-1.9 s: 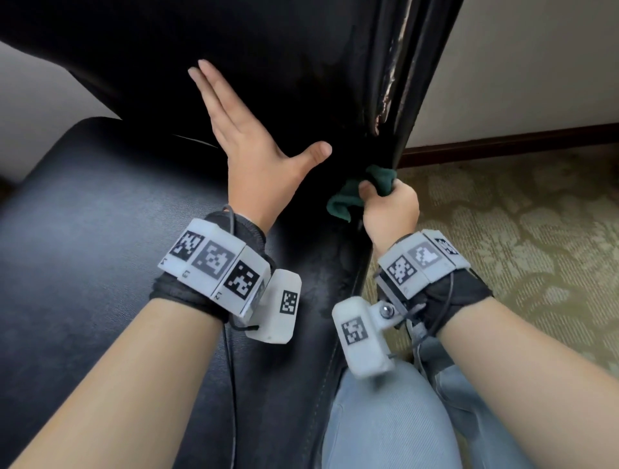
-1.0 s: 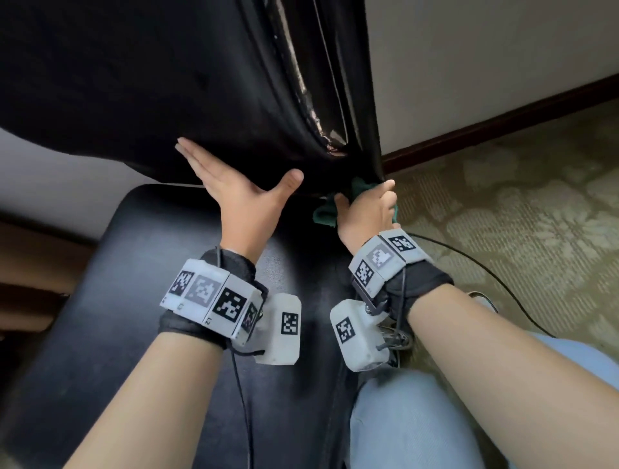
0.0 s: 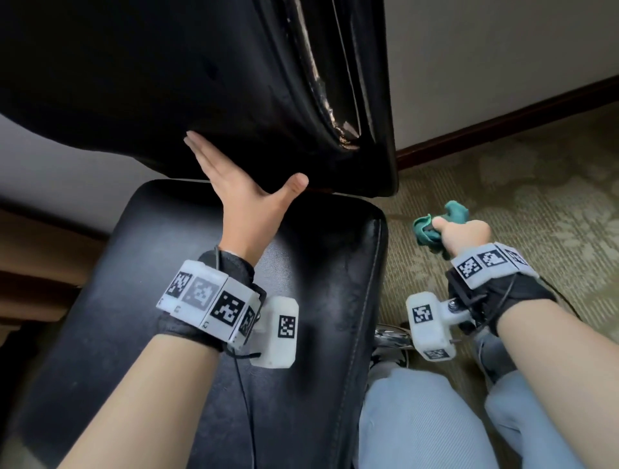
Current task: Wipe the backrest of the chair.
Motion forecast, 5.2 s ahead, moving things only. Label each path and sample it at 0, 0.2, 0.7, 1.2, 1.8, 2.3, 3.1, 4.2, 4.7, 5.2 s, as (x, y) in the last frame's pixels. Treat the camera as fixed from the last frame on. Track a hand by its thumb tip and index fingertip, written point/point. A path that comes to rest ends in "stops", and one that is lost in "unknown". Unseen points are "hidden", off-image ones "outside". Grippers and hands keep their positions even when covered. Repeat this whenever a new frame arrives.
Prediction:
teal cleaning cloth: (438, 226) (414, 203) (390, 186) (397, 104) (370, 80) (363, 60) (338, 11) outside hidden hidden
left hand: (306, 171)/(197, 141) (310, 166)/(195, 137) (305, 167)/(196, 138) (242, 76)/(136, 3) outside outside outside (296, 25)/outside (290, 25)/outside (288, 27)/outside
right hand: (435, 218)/(449, 226) (411, 194)/(414, 209) (376, 174)/(378, 176) (375, 82)/(392, 49) (358, 101)/(359, 33) (373, 58)/(351, 13) outside unknown

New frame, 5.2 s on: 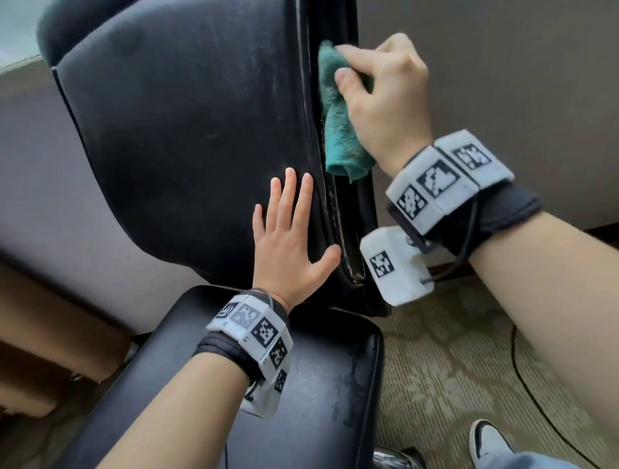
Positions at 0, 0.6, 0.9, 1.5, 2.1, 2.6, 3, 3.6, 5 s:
teal cleaning cloth: (340, 118) (329, 183) (355, 106) (335, 105) (369, 85) (378, 113) (342, 131) (348, 198) (355, 238)
left hand: (337, 242)/(305, 174) (335, 244)/(305, 176) (319, 230)/(301, 172) (305, 151)/(282, 75) (305, 161)/(285, 79) (307, 162)/(287, 80) (308, 160)/(287, 80) (310, 160)/(287, 79) (295, 169)/(287, 81)
right hand: (343, 61)/(336, 43) (339, 166)/(327, 139) (374, 60)/(357, 35) (341, 105)/(324, 69) (391, 60)/(372, 11) (365, 113)/(380, 74) (318, 131)/(335, 81) (352, 172)/(336, 166) (368, 232)/(356, 222)

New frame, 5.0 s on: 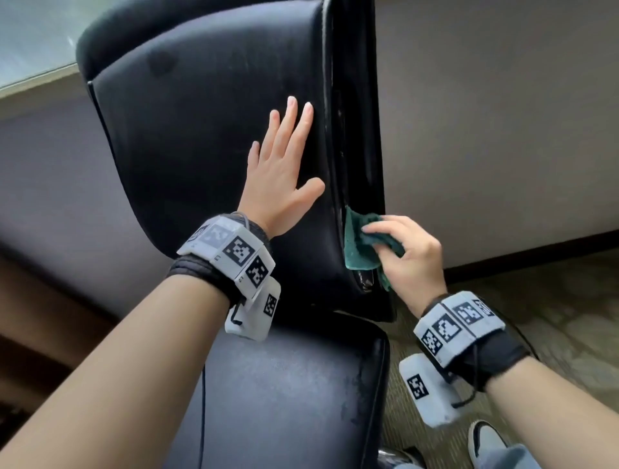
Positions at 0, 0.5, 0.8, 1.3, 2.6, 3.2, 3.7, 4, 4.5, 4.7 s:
teal cleaning cloth: (366, 244) (419, 155) (360, 196) (369, 262) (364, 292) (372, 294) (378, 283) (363, 284) (368, 294) (364, 293)
left hand: (314, 181)/(308, 104) (314, 180)/(309, 104) (318, 179)/(310, 105) (322, 182)/(307, 105) (343, 215)/(308, 163) (339, 218)/(308, 157) (341, 223)/(309, 165) (345, 227)/(309, 171) stops
right hand: (378, 239)/(367, 229) (428, 149)/(425, 126) (343, 196)/(347, 171) (369, 263)/(363, 253) (370, 285)/(365, 274) (383, 296)/(378, 285) (375, 279)/(380, 263) (356, 280)/(365, 274) (369, 276)/(378, 277) (361, 276)/(372, 283)

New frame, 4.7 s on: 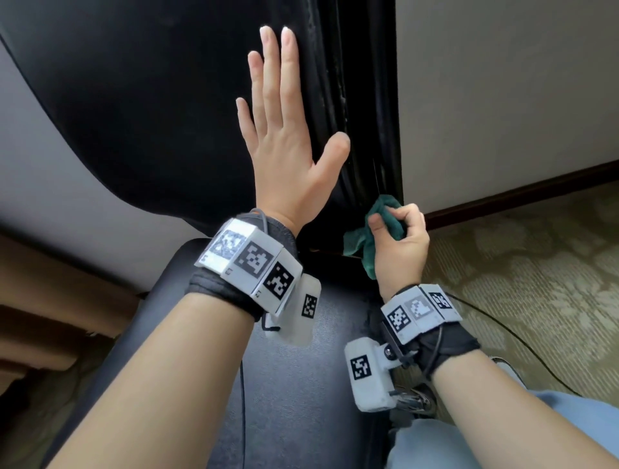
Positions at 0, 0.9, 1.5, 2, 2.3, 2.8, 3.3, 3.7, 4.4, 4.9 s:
teal cleaning cloth: (373, 232) (366, 243) (373, 242) (403, 180) (472, 157) (390, 187) (403, 161) (390, 202) (441, 255) (380, 289)
left hand: (343, 132)/(283, 50) (341, 153)/(287, 65) (336, 157)/(283, 64) (338, 157)/(283, 66) (339, 155)/(286, 64) (342, 153)/(285, 64) (339, 155)/(282, 64) (338, 155)/(283, 63) (400, 216)/(407, 240) (298, 244)/(310, 248)
right hand: (369, 212)/(384, 219) (373, 218)/(384, 224) (379, 226)/(385, 228) (405, 170)/(408, 159) (478, 127)/(483, 116) (394, 206)/(378, 168) (407, 166)/(405, 128) (392, 212)/(385, 170) (451, 274)/(437, 156) (455, 264)/(428, 270)

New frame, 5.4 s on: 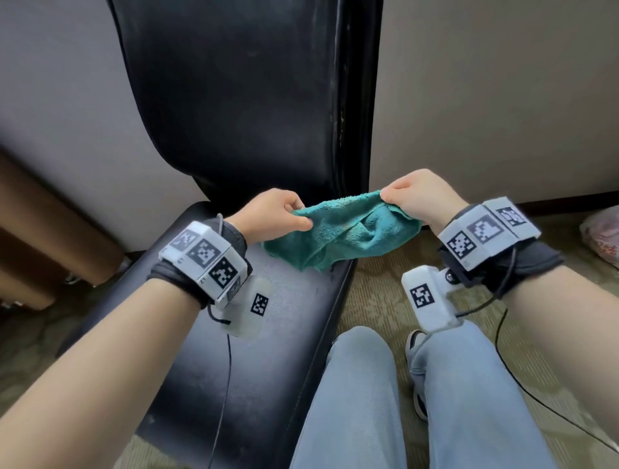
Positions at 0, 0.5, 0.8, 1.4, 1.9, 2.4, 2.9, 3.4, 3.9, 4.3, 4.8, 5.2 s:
teal cleaning cloth: (344, 230) (334, 240) (341, 229) (350, 199) (374, 111) (353, 114) (342, 136) outside outside outside outside outside
left hand: (312, 223)/(306, 220) (306, 194)/(311, 190) (316, 186)/(330, 222) (327, 191)/(337, 192) (308, 122)/(311, 95) (306, 109)/(313, 57) (292, 120)/(309, 56) (291, 121)/(310, 57) stops
right hand: (385, 193)/(390, 209) (347, 228)/(334, 204) (354, 213)/(329, 191) (351, 192)/(351, 183) (361, 110)/(371, 97) (348, 120)/(348, 100) (357, 140)/(342, 136) outside outside outside outside outside

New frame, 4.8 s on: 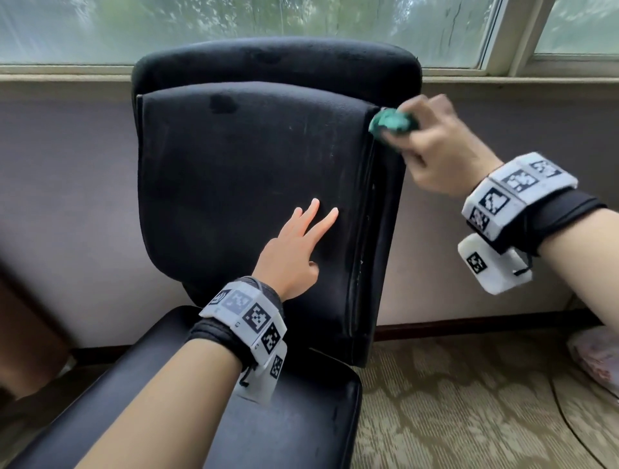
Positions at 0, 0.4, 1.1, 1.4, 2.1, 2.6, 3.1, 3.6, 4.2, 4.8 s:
teal cleaning cloth: (391, 123) (391, 111) (389, 101) (390, 102) (374, 170) (402, 173) (353, 248) (357, 247) (365, 318) (357, 373)
left hand: (307, 258)/(338, 204) (308, 259)/(339, 204) (310, 259)/(339, 203) (309, 260)/(338, 205) (311, 261)/(338, 206) (308, 261)/(336, 206) (306, 261)/(335, 206) (298, 261)/(335, 207) (302, 269)/(334, 211) (295, 270)/(333, 211)
right hand: (408, 149)/(389, 141) (383, 119)/(375, 127) (363, 116)/(373, 94) (379, 97)/(384, 73) (365, 182)/(363, 161) (394, 166)/(392, 144) (347, 259)/(349, 235) (351, 252)/(357, 228) (367, 305)/(374, 293) (361, 358)/(371, 368)

